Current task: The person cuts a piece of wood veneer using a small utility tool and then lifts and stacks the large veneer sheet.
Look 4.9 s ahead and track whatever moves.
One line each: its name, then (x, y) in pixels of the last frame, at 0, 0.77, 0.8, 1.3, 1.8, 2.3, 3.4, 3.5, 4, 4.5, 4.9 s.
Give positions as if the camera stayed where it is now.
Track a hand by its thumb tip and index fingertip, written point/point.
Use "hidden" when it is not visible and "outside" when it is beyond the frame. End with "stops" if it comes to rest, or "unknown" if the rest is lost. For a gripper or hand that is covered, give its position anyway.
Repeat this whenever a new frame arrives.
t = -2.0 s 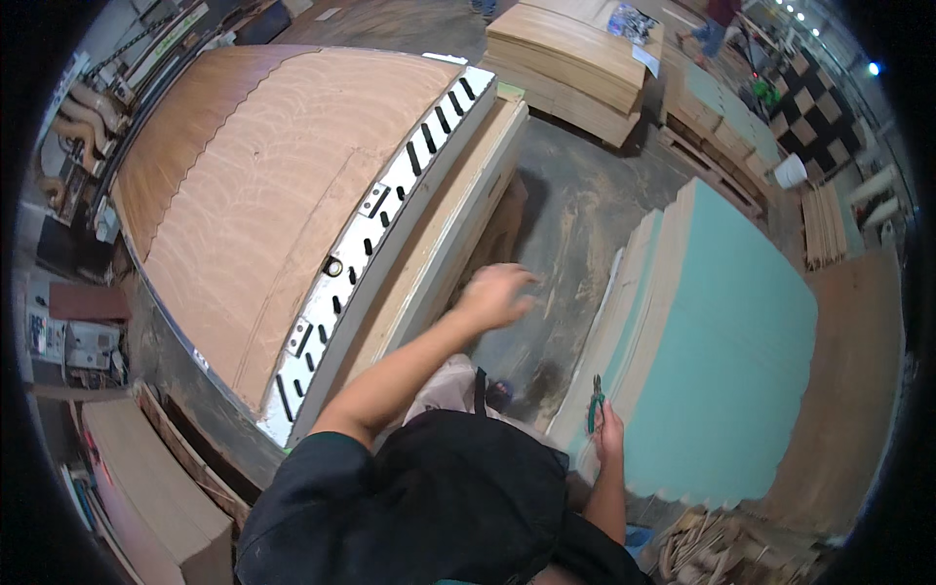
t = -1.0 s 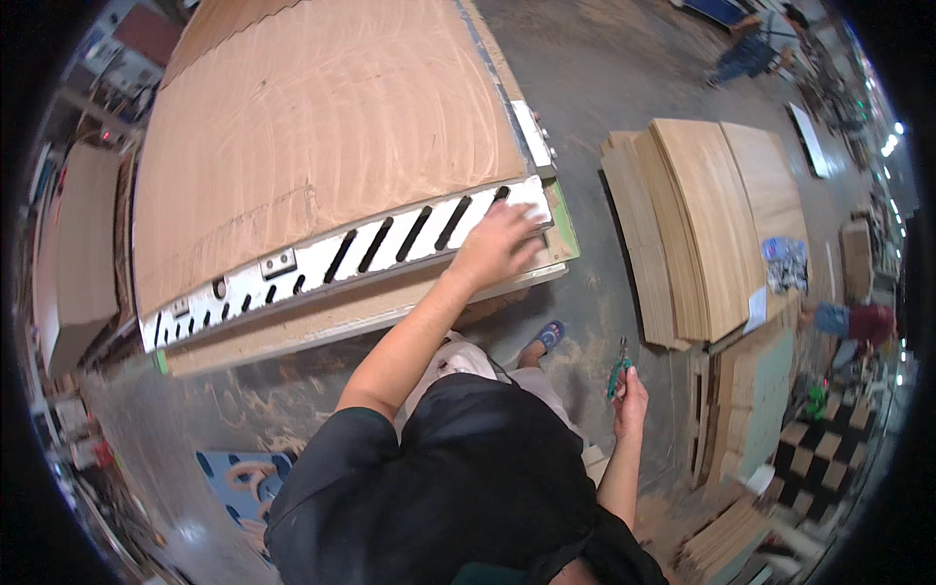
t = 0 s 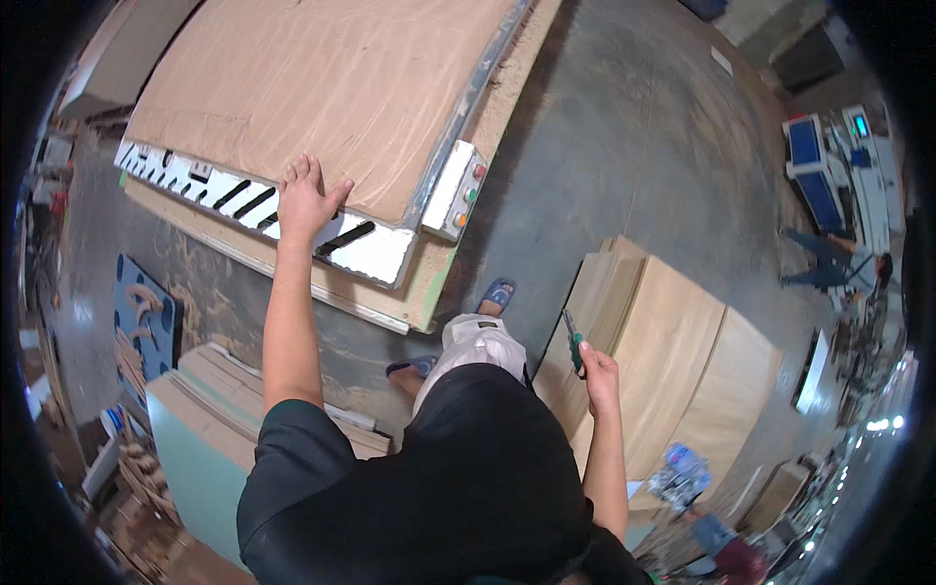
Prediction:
green-handled cutting pliers: (575, 342) (496, 75) (488, 71) (432, 50) (432, 45) (525, 42) outside outside outside (381, 26) (369, 128)
left hand: (348, 185)/(311, 158) (397, 187)/(341, 190) (397, 183)/(339, 189) (406, 181)/(349, 203) (404, 181)/(363, 199) (405, 178)/(360, 197) (409, 186)/(350, 208) (410, 183)/(349, 205) (408, 181)/(349, 200) (405, 182)/(350, 198) (423, 180)/(379, 191)
right hand: (583, 344)/(580, 366) (507, 87)/(511, 84) (498, 81)/(502, 78) (450, 54)/(452, 47) (453, 46)/(455, 44) (538, 48)/(538, 50) outside outside outside (390, 29)/(403, 50) (386, 123)/(392, 126)

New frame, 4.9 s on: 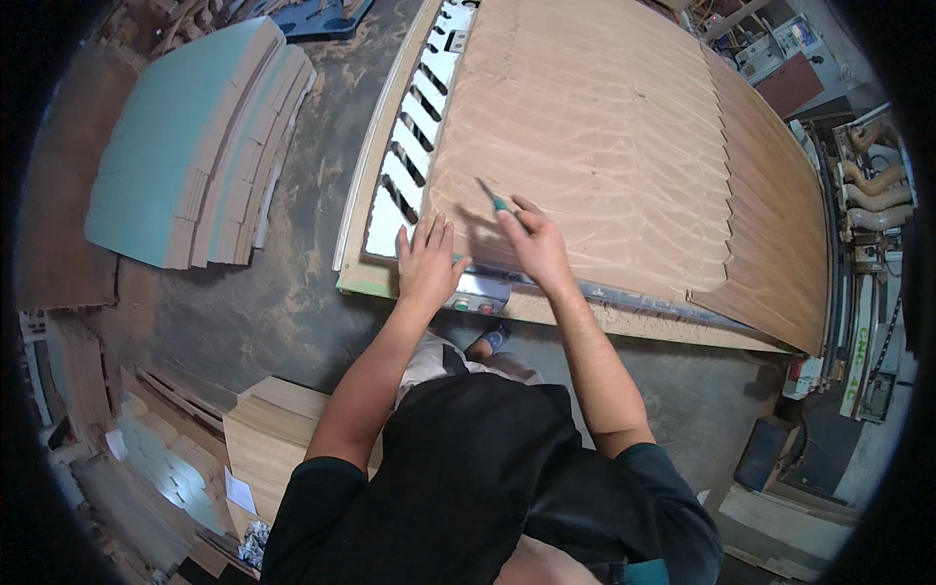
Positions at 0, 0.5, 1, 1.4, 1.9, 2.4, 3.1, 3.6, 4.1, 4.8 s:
green-handled cutting pliers: (497, 202) (484, 218) (472, 202) (474, 201) (470, 200) (473, 201) (436, 188) (477, 187) (475, 182) (502, 151)
left hand: (466, 260)/(448, 222) (442, 240)/(435, 189) (443, 242)/(439, 191) (444, 241)/(440, 190) (442, 237)/(440, 190) (445, 238)/(440, 190) (437, 240)/(437, 192) (444, 242)/(432, 190) (444, 243)/(432, 190) (460, 216)/(454, 159)
right hand: (503, 217)/(505, 222) (483, 235)/(493, 234) (469, 219)/(484, 222) (470, 218)/(485, 224) (470, 222)/(477, 220) (473, 215)/(486, 222) (433, 197)/(450, 204) (473, 201)/(487, 202) (471, 199)/(486, 199) (500, 166)/(514, 172)

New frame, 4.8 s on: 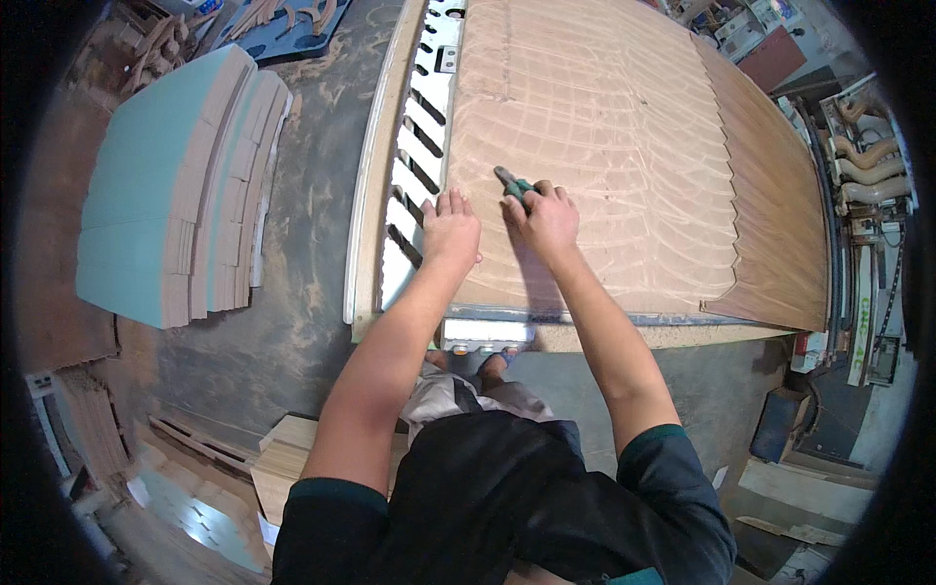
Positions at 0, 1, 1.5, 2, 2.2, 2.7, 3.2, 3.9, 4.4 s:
green-handled cutting pliers: (513, 184) (508, 119) (499, 112) (541, 113) (584, 104) (528, 77) (499, 64) (456, 98) (501, 74)
left hand: (475, 257)/(461, 196) (459, 262)/(452, 201) stops
right hand: (513, 202)/(527, 205) (513, 133)/(520, 131) (504, 124)/(510, 122) (540, 124)/(549, 127) (581, 112)/(590, 117) (529, 84)/(536, 88) (497, 74)/(508, 73) (469, 106)/(470, 100) (502, 83)/(511, 88)

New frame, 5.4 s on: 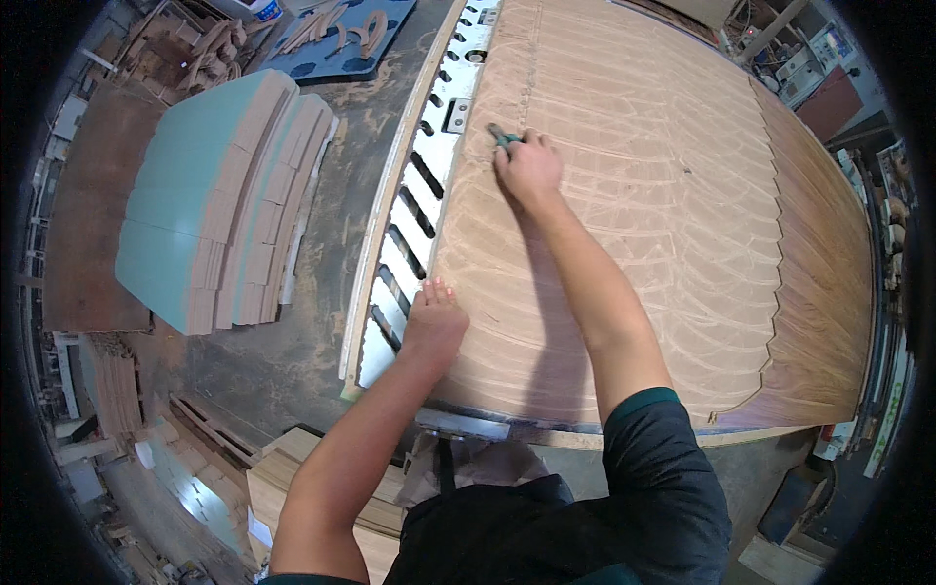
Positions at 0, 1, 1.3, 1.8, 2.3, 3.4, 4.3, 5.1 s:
green-handled cutting pliers: (505, 139) (511, 199) (518, 286) (512, 397) (503, 413) (641, 388) (646, 217) (629, 139)
left hand: (445, 323)/(445, 289) (444, 343)/(444, 284) (443, 334)/(441, 280) (448, 339)/(446, 294) (453, 335)/(447, 302) (527, 308)/(506, 235) (525, 323)/(508, 248) (525, 327)/(504, 251)
right hand: (504, 151)/(516, 151) (518, 214)/(532, 211) (524, 305)/(539, 301) (519, 413)/(532, 411) (500, 431)/(515, 435) (636, 402)/(640, 400) (649, 232)/(655, 233) (628, 148)/(634, 150)

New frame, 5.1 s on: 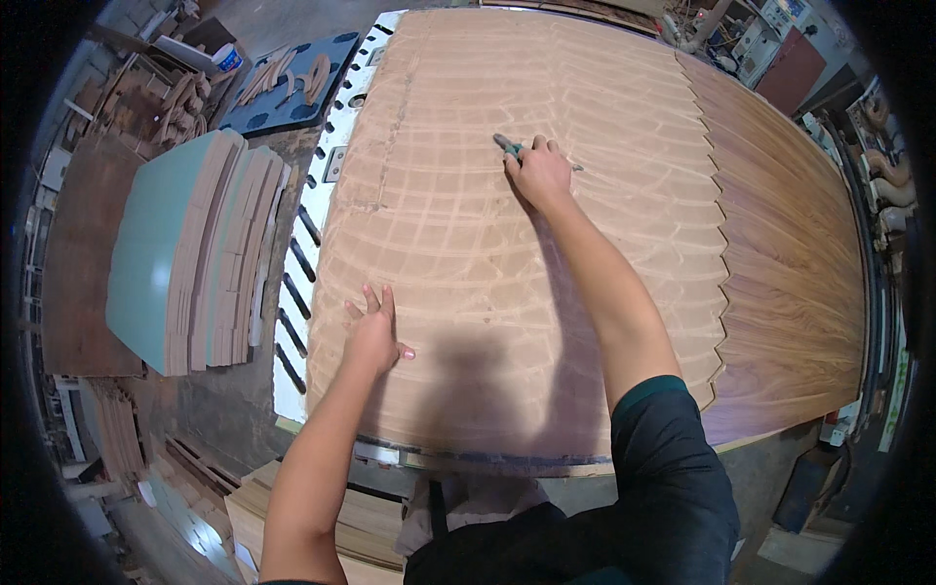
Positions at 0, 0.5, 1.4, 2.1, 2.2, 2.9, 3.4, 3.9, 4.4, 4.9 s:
green-handled cutting pliers: (512, 149) (482, 126) (693, 220) (634, 239) (630, 246) (592, 418) (614, 448) (641, 452) (655, 453) (632, 454)
left hand: (410, 356)/(384, 285) (411, 361)/(385, 291) (403, 356)/(380, 281) (400, 355)/(379, 281) (400, 354)/(378, 281) (388, 338)/(371, 268) (393, 331)/(375, 264) stops
right hand: (509, 159)/(522, 159) (484, 134)/(499, 136) (685, 223)/(691, 230) (630, 252)/(638, 256) (626, 261)/(634, 265) (588, 433)/(591, 434) (614, 459)/(604, 471) (633, 461)/(629, 467) (647, 461)/(642, 468) (628, 466)/(622, 471)

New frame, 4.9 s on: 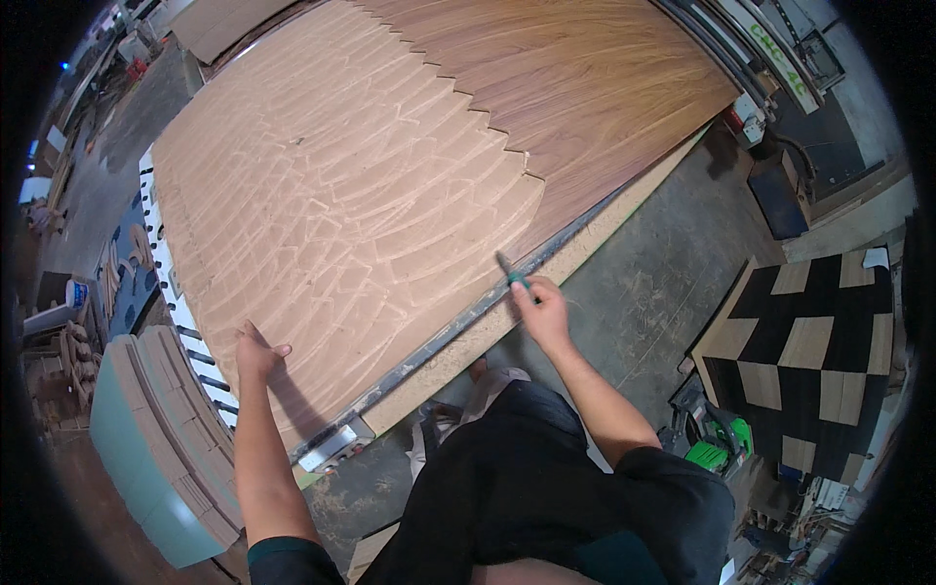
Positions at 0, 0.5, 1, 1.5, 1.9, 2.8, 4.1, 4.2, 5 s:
green-handled cutting pliers: (513, 276) (484, 293) (499, 281) (496, 249) (471, 291) (472, 315) (385, 281) (389, 225) (353, 183)
right hand: (517, 287)/(523, 296) (495, 302)/(501, 308) (509, 285)/(516, 291) (503, 261)/(515, 256) (485, 306)/(497, 296) (487, 324)/(502, 314) (396, 290)/(406, 281) (396, 237)/(408, 231) (359, 190)/(368, 184)

